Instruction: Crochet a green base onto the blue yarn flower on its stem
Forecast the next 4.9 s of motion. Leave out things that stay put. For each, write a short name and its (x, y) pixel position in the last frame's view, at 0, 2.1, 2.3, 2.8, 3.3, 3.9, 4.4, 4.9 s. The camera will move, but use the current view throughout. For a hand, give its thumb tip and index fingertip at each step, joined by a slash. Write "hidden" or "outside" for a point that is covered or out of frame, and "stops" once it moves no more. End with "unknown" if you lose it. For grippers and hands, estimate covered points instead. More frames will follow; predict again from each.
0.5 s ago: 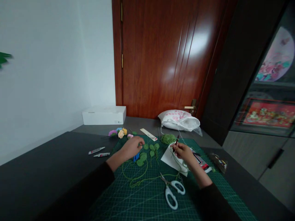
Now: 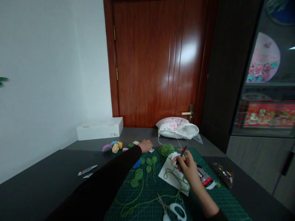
dark-handled crochet hook: (182, 153) (176, 158) (176, 158) (166, 162) (161, 166) (169, 162) (171, 161) hidden
long cream packaging card: (143, 147) (172, 172) (172, 174) (163, 181) (164, 187) (177, 181) (173, 183) (180, 159)
clear plastic hook case: hidden (155, 137) (147, 135) (138, 156) (138, 161) (142, 160) (139, 156) (154, 175)
left hand: (154, 150)/(154, 146) (163, 138)/(161, 137) (155, 135)/(154, 135) (141, 165)/(142, 158) (138, 158)/(143, 163) (138, 173)/(144, 159) (136, 169)/(140, 162) (141, 187)/(154, 170)
right hand: (176, 155)/(177, 149) (171, 159)/(170, 164) (170, 160)/(170, 164) (160, 167)/(160, 171) (157, 173)/(159, 179) (167, 169)/(165, 171) (166, 167)/(163, 162) (181, 156)/(185, 158)

